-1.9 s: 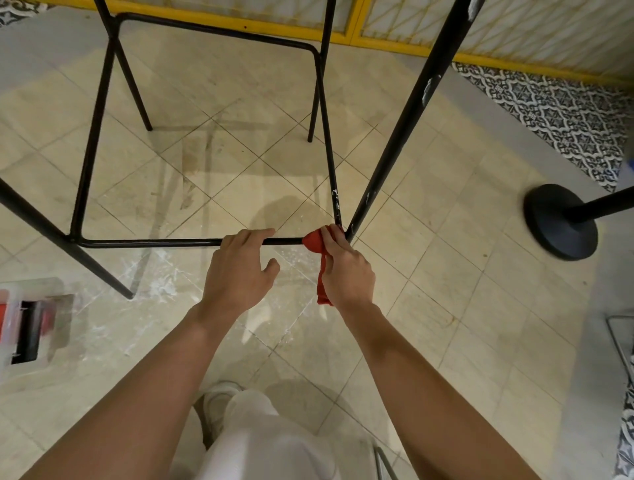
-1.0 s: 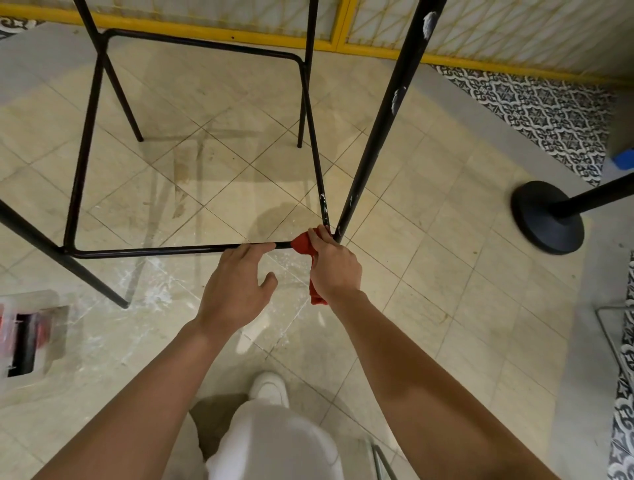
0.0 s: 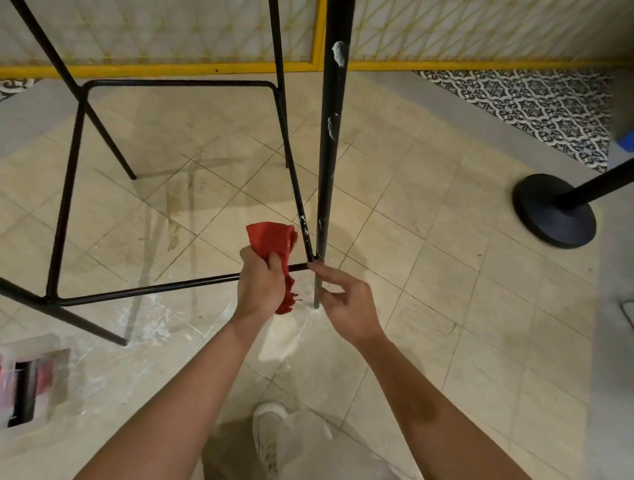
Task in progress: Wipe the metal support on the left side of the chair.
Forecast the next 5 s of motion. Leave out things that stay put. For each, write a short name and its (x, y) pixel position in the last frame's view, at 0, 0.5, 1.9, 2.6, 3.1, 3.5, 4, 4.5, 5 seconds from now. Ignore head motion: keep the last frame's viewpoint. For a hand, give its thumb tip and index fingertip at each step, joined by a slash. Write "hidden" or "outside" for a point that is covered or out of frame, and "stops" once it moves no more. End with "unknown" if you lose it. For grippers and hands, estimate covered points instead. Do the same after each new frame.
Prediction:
red cleaning cloth: (274, 249) (299, 207) (297, 235) (302, 237) (303, 250) (305, 265) (308, 264) (305, 263) (294, 235)
left hand: (270, 247)/(266, 249) (303, 210)/(298, 192) (297, 231)/(296, 218) (304, 239)/(309, 220) (309, 251)/(306, 247) (306, 265)/(306, 249) (307, 265)/(314, 247) (301, 261)/(306, 245) (291, 230)/(291, 216)
right hand: (322, 291)/(309, 261) (339, 261)/(338, 241) (325, 260)/(323, 236) (337, 269)/(329, 237) (334, 274)/(326, 240) (333, 284)/(326, 249) (337, 287)/(331, 253) (328, 281)/(329, 255) (334, 281)/(329, 248)

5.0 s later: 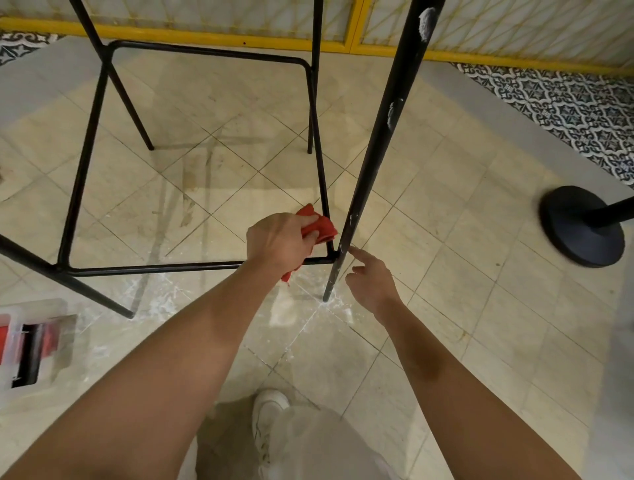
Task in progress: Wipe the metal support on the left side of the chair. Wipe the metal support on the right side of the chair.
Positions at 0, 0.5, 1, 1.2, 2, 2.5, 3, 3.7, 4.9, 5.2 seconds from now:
red cleaning cloth: (317, 228) (332, 191) (331, 190) (331, 199) (325, 250) (322, 257) (327, 260) (409, 133) hidden hidden
left hand: (315, 222)/(316, 207) (333, 189)/(326, 176) (330, 185)/(327, 167) (330, 194)/(328, 179) (334, 253)/(332, 241) (325, 261)/(321, 256) (324, 265)/(327, 247) (394, 172)/(396, 119) unknown
right hand: (354, 280)/(351, 244) (374, 276)/(367, 238) (360, 263)/(355, 226) (360, 264)/(354, 227) (354, 286)/(350, 246) (352, 285)/(349, 247) (352, 278)/(353, 246) (482, 92)/(453, 63) unknown

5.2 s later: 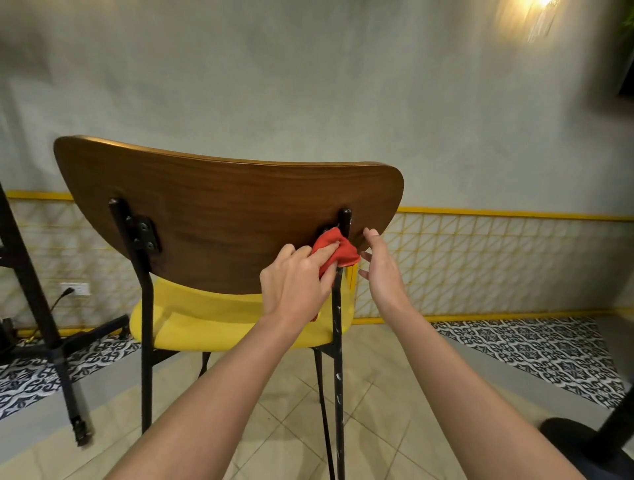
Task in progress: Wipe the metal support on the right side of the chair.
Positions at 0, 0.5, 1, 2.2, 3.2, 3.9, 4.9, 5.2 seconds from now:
red cleaning cloth: (336, 250) (339, 246) (340, 252) (355, 227) (342, 269) (335, 263) (343, 280) (340, 287)
left hand: (334, 260)/(335, 241) (341, 253)/(340, 233) (337, 259)/(338, 243) (335, 240)/(350, 221) (320, 281)/(343, 259) (333, 275)/(331, 241) (338, 294)/(341, 274) (333, 302)/(340, 282)
right hand: (372, 229)/(363, 227) (376, 229)/(364, 227) (370, 228)/(364, 221) (390, 235)/(362, 233) (381, 256)/(364, 256) (375, 256)/(358, 257) (382, 273)/(364, 273) (379, 282)/(362, 283)

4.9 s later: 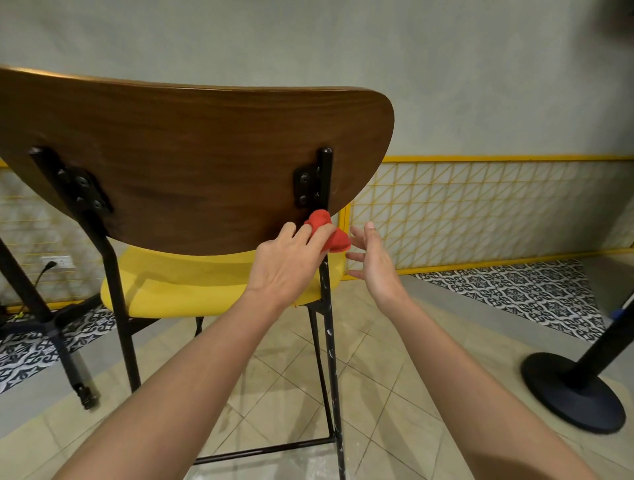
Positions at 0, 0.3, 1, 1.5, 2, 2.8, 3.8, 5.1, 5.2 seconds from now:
red cleaning cloth: (327, 233) (325, 241) (330, 254) (334, 276) (324, 289) (320, 280) (334, 271) (331, 300) (330, 297)
left hand: (322, 248)/(325, 226) (318, 257)/(325, 235) (322, 267)/(324, 254) (332, 275)/(334, 267) (325, 289)/(332, 270) (322, 278)/(315, 264) (340, 269)/(338, 251) (329, 308)/(334, 290) (328, 303)/(334, 281)
right hand: (369, 222)/(351, 224) (367, 232)/(349, 235) (363, 238)/(332, 256) (371, 253)/(345, 265) (375, 261)/(350, 270) (365, 267)/(341, 280) (372, 264)/(348, 277) (376, 285)/(352, 293) (377, 284)/(353, 291)

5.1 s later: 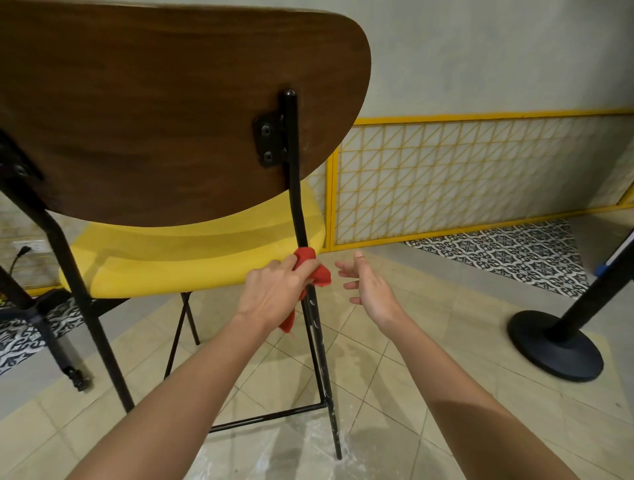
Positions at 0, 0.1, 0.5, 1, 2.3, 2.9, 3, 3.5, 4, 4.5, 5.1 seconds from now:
red cleaning cloth: (311, 269) (310, 266) (299, 246) (304, 267) (313, 291) (316, 309) (318, 309) (320, 297) (319, 307) (323, 328) (329, 301)
left hand: (310, 278)/(315, 258) (308, 272)/(314, 248) (302, 257)/(304, 234) (308, 270)/(311, 252) (309, 306)/(316, 283) (310, 325)/(318, 303) (309, 326)/(316, 306) (312, 304)/(319, 283) (322, 310)/(325, 293) (329, 318)/(301, 305) (321, 350)/(326, 306)
right hand: (358, 251)/(334, 261) (359, 250)/(335, 259) (353, 250)/(329, 260) (350, 248)/(320, 262) (349, 272)/(325, 286) (351, 279)/(327, 292) (350, 280)/(327, 294) (358, 278)/(340, 286) (350, 284)/(332, 293) (320, 318)/(345, 303) (319, 305)/(332, 282)

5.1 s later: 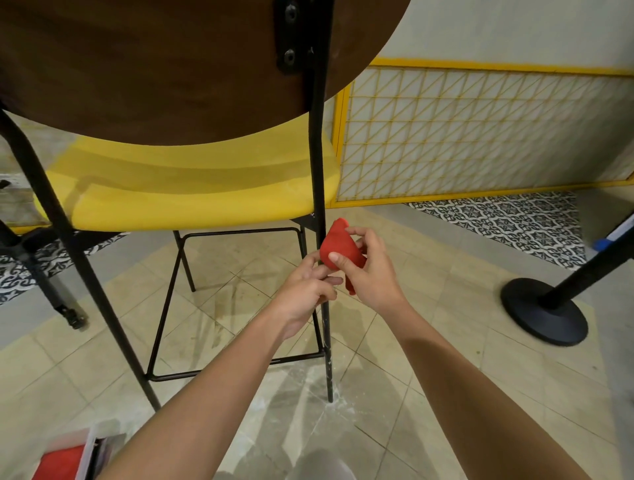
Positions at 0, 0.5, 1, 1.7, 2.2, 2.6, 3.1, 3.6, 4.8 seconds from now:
red cleaning cloth: (341, 250) (333, 251) (338, 256) (332, 268) (331, 277) (332, 279) (332, 285) (332, 282) (328, 276)
left hand: (330, 300)/(337, 256) (298, 272)/(295, 253) (304, 273)/(299, 259) (300, 279)/(298, 267) (301, 278)/(300, 268) (302, 283)/(302, 275) (303, 283)/(305, 275) (306, 285)/(308, 279) (291, 290)/(299, 283)
right hand: (331, 253)/(345, 230) (322, 246)/(334, 228) (326, 250)/(334, 234) (319, 264)/(333, 249) (316, 271)/(330, 257) (319, 270)/(331, 257) (321, 276)/(329, 266) (323, 275)/(330, 264) (320, 283)/(323, 264)

